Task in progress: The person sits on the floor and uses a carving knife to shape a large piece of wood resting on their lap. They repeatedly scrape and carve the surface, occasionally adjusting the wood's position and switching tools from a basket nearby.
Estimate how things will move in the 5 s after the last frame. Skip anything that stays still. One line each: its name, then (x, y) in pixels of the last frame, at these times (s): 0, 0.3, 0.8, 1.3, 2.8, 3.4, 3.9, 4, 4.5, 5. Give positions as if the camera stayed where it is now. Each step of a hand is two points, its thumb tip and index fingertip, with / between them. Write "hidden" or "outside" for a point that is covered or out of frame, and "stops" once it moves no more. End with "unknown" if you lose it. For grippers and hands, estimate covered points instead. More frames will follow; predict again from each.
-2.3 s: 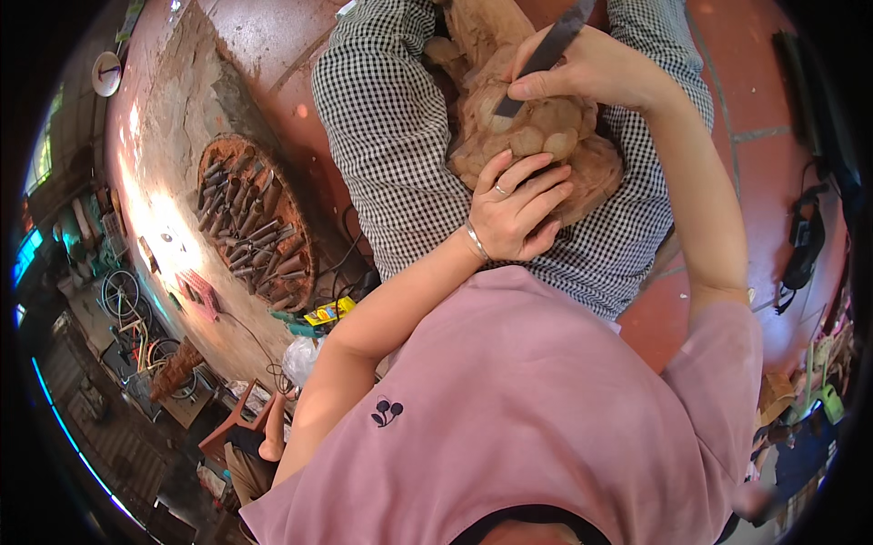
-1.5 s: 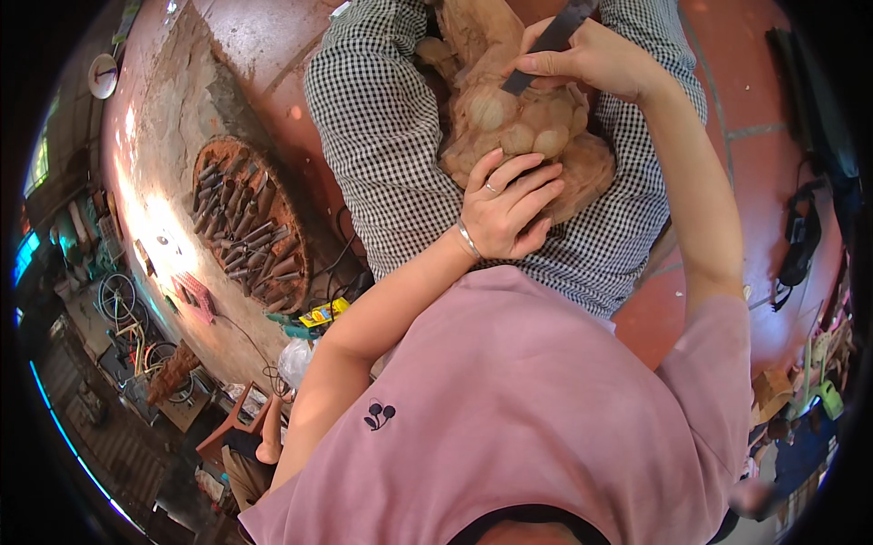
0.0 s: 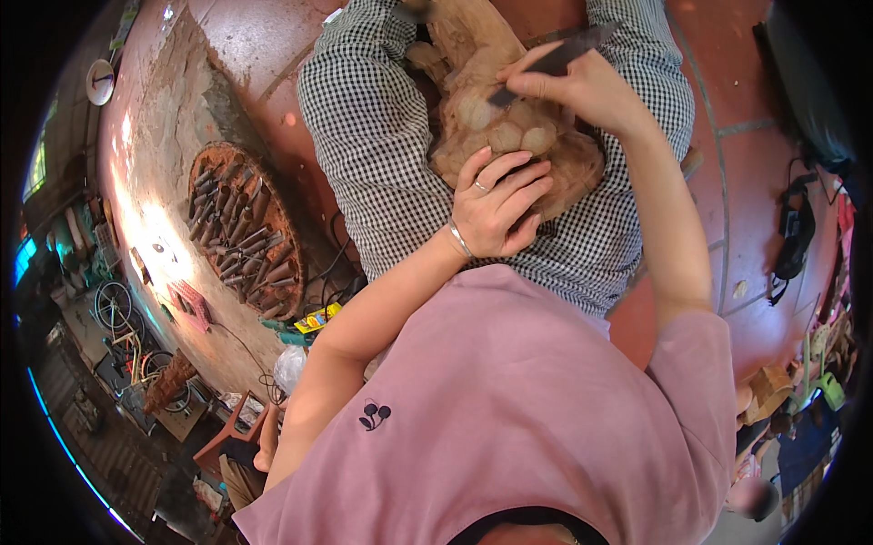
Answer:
flat metal carving knife: (554, 63) (592, 92) (556, 144) (566, 135) (559, 127) (568, 123) (564, 112) (567, 118) (564, 115) (584, 141)
carved wooden statue: (499, 98) (497, 94) (489, 93) (486, 90) (490, 63) (487, 82) stops
left hand: (533, 215)/(546, 183) (533, 215)/(543, 183) (520, 170)/(520, 156) (527, 173)/(530, 166) (515, 173)/(523, 165) unknown
right hand: (513, 83)/(515, 83) (538, 79)/(550, 73) (522, 132)/(526, 125) (532, 127)/(532, 117) (524, 116)/(527, 112) (537, 111)/(540, 110) (540, 103)/(546, 104) (542, 104)/(548, 106) (542, 102)/(548, 104) (566, 124)/(572, 118)

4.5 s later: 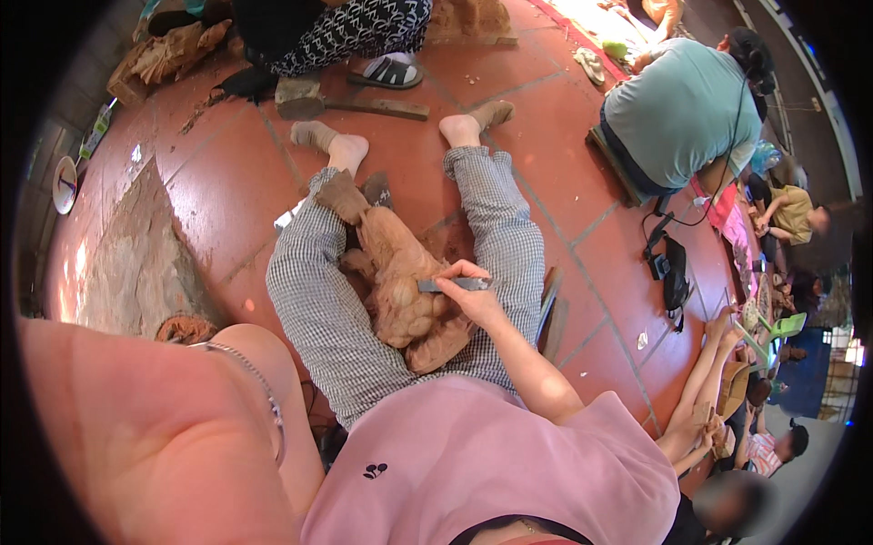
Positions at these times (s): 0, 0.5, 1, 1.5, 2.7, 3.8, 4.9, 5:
flat metal carving knife: (454, 285) (469, 297) (461, 303) (458, 302) (445, 322) stops
carved wooden statue: (398, 271) (400, 272) (394, 272) (393, 273) (393, 273) (400, 269) (415, 266) (416, 267)
right hand: (439, 280)/(443, 281) (456, 290)/(459, 286) (445, 300)/(448, 296) (444, 301)/(446, 296) (431, 317)/(435, 315) (426, 326)/(430, 321) stops

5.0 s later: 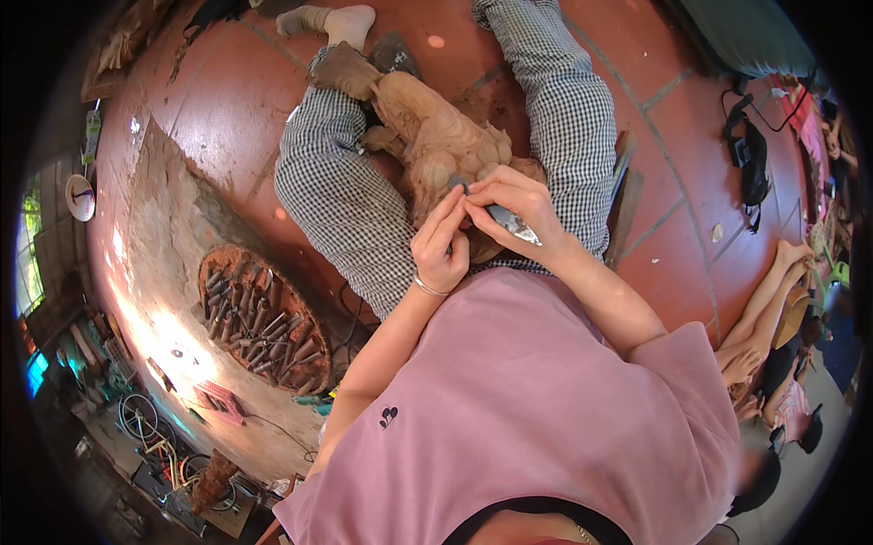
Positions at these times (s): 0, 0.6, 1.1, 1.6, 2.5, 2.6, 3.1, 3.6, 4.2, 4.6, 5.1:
flat metal carving knife: (494, 211) (502, 197) (499, 190) (556, 175) (452, 233) (440, 230) (454, 225) (455, 228) (453, 245) (450, 236) (442, 230)
left hand: (452, 227)/(462, 197) (456, 227)/(465, 192) (457, 230)/(466, 191) (442, 185)/(421, 164) (480, 254)/(438, 209) (465, 236)/(429, 205) (461, 218)/(461, 182) (462, 223)/(461, 185) (457, 233)/(453, 193) (456, 228)/(458, 191) (449, 228)/(452, 196)
right hand: (474, 209)/(473, 199) (480, 200)/(476, 189) (478, 195)/(476, 184) (540, 161)/(534, 162) (453, 224)/(449, 209) (447, 226)/(445, 211) (463, 207)/(465, 196) (458, 210)/(463, 198) (449, 217)/(456, 206) stops

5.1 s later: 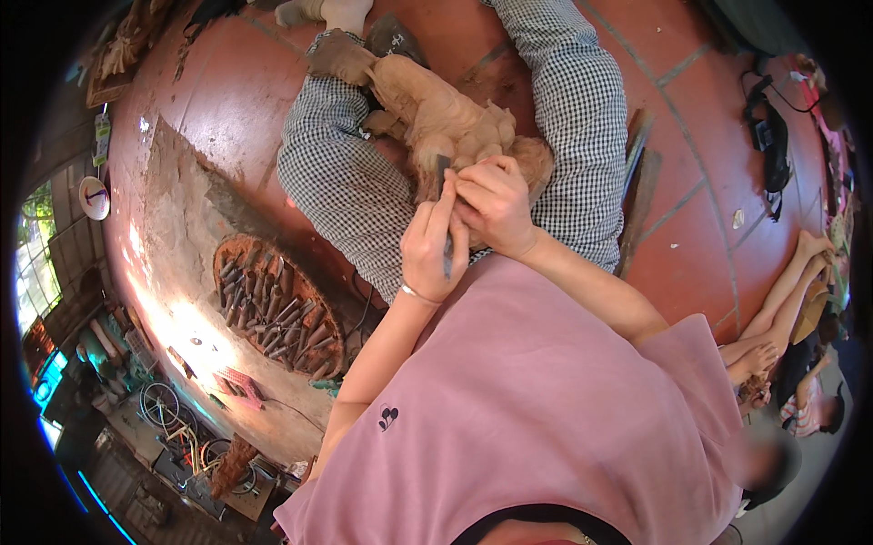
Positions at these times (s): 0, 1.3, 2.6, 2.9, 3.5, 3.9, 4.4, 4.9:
flat metal carving knife: (445, 214) (451, 229) (564, 131) (528, 117) (470, 104) (475, 84) (477, 92) (488, 98)
left hand: (452, 211)/(453, 178) (464, 221)/(452, 187) (390, 166)/(382, 158) (314, 90)/(285, 86) (331, 83)/(312, 94) stops
right hand: (450, 197)/(456, 188) (456, 202)/(456, 189) (534, 122)/(531, 112) (486, 131)/(484, 121) (453, 135)/(458, 119) (459, 118)/(463, 112) (456, 122)/(467, 114) (471, 123)/(481, 123)

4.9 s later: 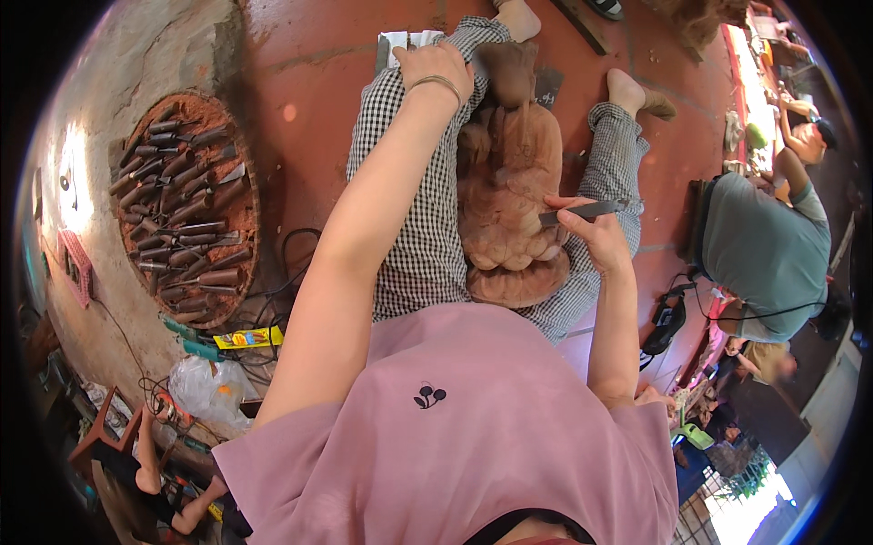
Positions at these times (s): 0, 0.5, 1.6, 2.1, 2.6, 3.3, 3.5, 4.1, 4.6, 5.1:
flat metal carving knife: (582, 213) (602, 220) (593, 215) (587, 204) (584, 215) (582, 244) (574, 240) (581, 248) (580, 243) (578, 236)
left hand: (465, 66)/(437, 45) (539, 137)/(525, 121) (548, 228)/(544, 194) (540, 239)/(545, 196) (539, 238)/(544, 194) (530, 281)/(561, 244) (534, 283)/(566, 242) (537, 283)/(573, 241) stops
right hand: (558, 216)/(558, 218) (584, 211)/(584, 214) (562, 216)/(561, 210) (563, 208)/(557, 200) (559, 213)/(555, 206) (572, 236)/(572, 231) (569, 236)/(565, 222) (574, 239)/(570, 232) (576, 236)/(569, 222) (575, 231)/(569, 217)

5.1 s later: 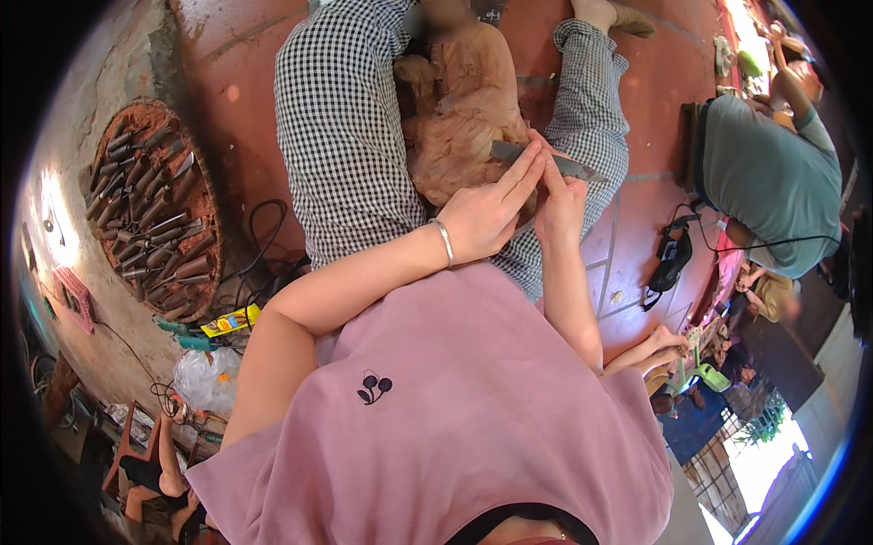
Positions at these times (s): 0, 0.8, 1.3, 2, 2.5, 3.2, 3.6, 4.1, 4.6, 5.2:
flat metal carving knife: (547, 161) (547, 171) (562, 186) (526, 181) (520, 187) (509, 177) (495, 197) (485, 185) (483, 188) (487, 211)
left hand: (509, 218)/(540, 160) (504, 217)/(535, 178) (507, 229)/(535, 207) (571, 242)/(578, 231) (559, 233)/(564, 228) (559, 250)/(562, 241) (542, 261)/(542, 253) (524, 265)/(536, 254) (521, 269)/(534, 254) (517, 260)/(531, 246)
right hand: (544, 156)/(536, 141) (539, 167)/(532, 154) (553, 174)/(556, 164) unknown

